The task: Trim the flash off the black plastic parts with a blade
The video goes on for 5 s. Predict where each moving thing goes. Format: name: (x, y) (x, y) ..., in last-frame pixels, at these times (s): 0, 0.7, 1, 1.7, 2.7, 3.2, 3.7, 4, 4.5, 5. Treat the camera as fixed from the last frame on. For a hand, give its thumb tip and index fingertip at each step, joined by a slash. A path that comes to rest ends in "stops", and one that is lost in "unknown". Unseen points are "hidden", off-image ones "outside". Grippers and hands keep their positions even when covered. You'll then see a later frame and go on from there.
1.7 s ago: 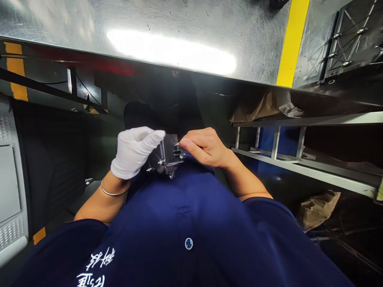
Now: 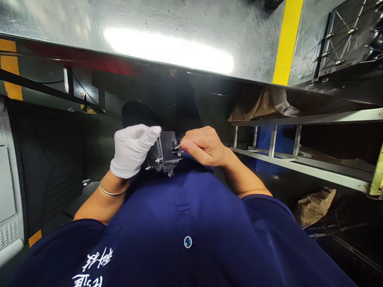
black plastic part: (165, 153) (166, 153) (165, 151) (165, 145) (168, 138) (164, 139) (164, 140) (165, 140) (161, 142) (162, 142)
slim metal trimming blade: (180, 147) (182, 148) (180, 147) (182, 143) (185, 136) (183, 127) (182, 136) (183, 135) (182, 122) (180, 121)
left hand: (165, 125)/(148, 147) (169, 124)/(152, 144) (166, 121)/(147, 144) (163, 115)/(145, 141) (159, 115)/(154, 138) (157, 116)/(151, 135) (161, 115)/(150, 137) (163, 117)/(152, 136) (153, 105)/(160, 124) (153, 106)/(155, 130)
right hand: (181, 144)/(185, 154) (174, 169)/(192, 154) (173, 167)/(188, 154) (174, 156)/(185, 148) (182, 139)/(187, 140) (172, 152)/(182, 127) (172, 148)/(189, 134) (177, 149)/(192, 140) (191, 125)/(186, 128) (186, 124)/(185, 125)

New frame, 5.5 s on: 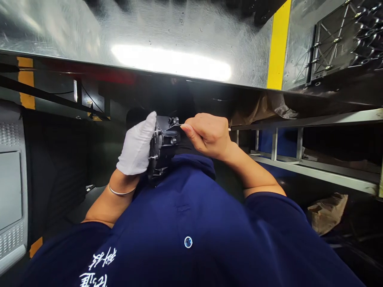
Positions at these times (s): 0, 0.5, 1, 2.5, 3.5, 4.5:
black plastic part: (163, 145) (170, 144) (169, 139) (153, 105) (162, 130) (168, 110)
slim metal trimming blade: (180, 125) (189, 139) (187, 129) (181, 95) (182, 131) (195, 123)
left hand: (156, 112)/(157, 136) (165, 113)/(165, 134) (161, 107)/(165, 126) (143, 100)/(149, 100) (163, 118)/(157, 131) (166, 93)/(161, 111)
right hand: (183, 127)/(186, 131) (193, 138)/(192, 147) (190, 130)/(189, 132) (176, 105)/(169, 96) (186, 129)/(202, 140) (183, 139)/(205, 132)

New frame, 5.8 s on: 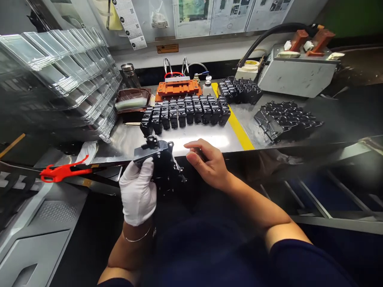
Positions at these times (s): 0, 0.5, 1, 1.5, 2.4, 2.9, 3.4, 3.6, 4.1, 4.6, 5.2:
black plastic part: (158, 159) (175, 172) (166, 184) (168, 197) (209, 136) (208, 133) stops
slim metal trimming blade: (195, 151) (186, 157) (181, 178) (200, 168) (246, 145) (222, 176) (201, 202) (181, 194) (127, 138) stops
red air blow gun: (61, 171) (61, 171) (61, 171) (61, 171) hidden hidden (147, 201) (138, 198) (115, 208) (168, 166) (238, 141)
left hand: (153, 156)/(152, 149) (175, 171)/(175, 166) (176, 186)/(171, 181) (173, 190)/(164, 194) unknown
right hand: (187, 152)/(183, 149) (189, 160)/(184, 166) (184, 181)/(179, 186) (199, 171)/(196, 177) (210, 138)/(217, 133) (184, 174)/(191, 182) (193, 189)/(191, 190) (179, 195)/(182, 197) (129, 144)/(129, 142) (154, 168)/(154, 152) (229, 148)/(242, 160)

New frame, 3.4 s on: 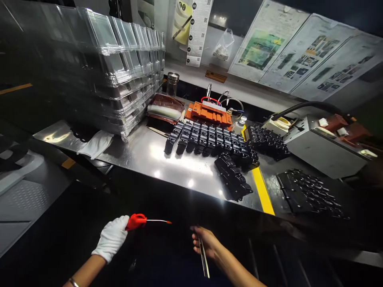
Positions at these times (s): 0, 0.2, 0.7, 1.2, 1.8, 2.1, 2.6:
black plastic part: (232, 177) (232, 177) (232, 177) (232, 177) (232, 177) (237, 183) (232, 182)
slim metal trimming blade: (203, 257) (185, 240) (155, 154) stops
red air blow gun: (136, 221) (126, 213) (97, 223) (208, 247) (352, 263) (354, 276) outside
left hand: (129, 226)/(130, 227) (124, 218)/(123, 219) (110, 220)/(99, 224) (198, 223)/(197, 202) (187, 144)/(182, 133) (239, 173)/(240, 168) (236, 172)/(235, 169)
right hand: (192, 227)/(190, 229) (178, 233)/(179, 236) (151, 156)/(150, 152) (178, 207)/(180, 183) (282, 230)/(284, 243) (292, 247)/(305, 268) (345, 277)/outside

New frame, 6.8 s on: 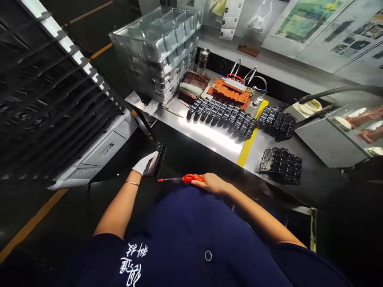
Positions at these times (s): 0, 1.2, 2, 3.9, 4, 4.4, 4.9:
black plastic part: (156, 160) (160, 161) (178, 159) (252, 148) stops
black plastic part: (248, 129) (248, 129) (248, 129) hidden hidden hidden (155, 158)
red air blow gun: hidden (192, 163) (225, 170) (230, 172) (223, 169) (199, 166) (190, 170)
left hand: (158, 152)/(160, 159) (164, 159)/(161, 151) (182, 163)/(181, 159) unknown

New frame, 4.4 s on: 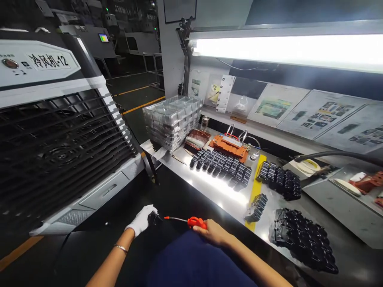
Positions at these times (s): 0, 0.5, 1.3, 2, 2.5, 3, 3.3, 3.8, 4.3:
black plastic part: hidden (152, 207) (165, 202) (180, 206) (246, 198) (250, 203) (250, 203) (250, 203) hidden
black plastic part: (244, 179) (244, 179) (244, 179) (244, 179) (244, 179) (229, 193) (218, 204) (166, 212) (148, 213)
red air blow gun: (197, 223) (187, 227) (194, 222) (235, 232) (291, 243) (275, 240) (264, 238) (224, 233) (185, 229)
right hand: (193, 227)/(203, 237) (181, 233)/(191, 240) (189, 224)/(198, 231) (231, 236)/(240, 248) (286, 240)/(280, 250) unknown

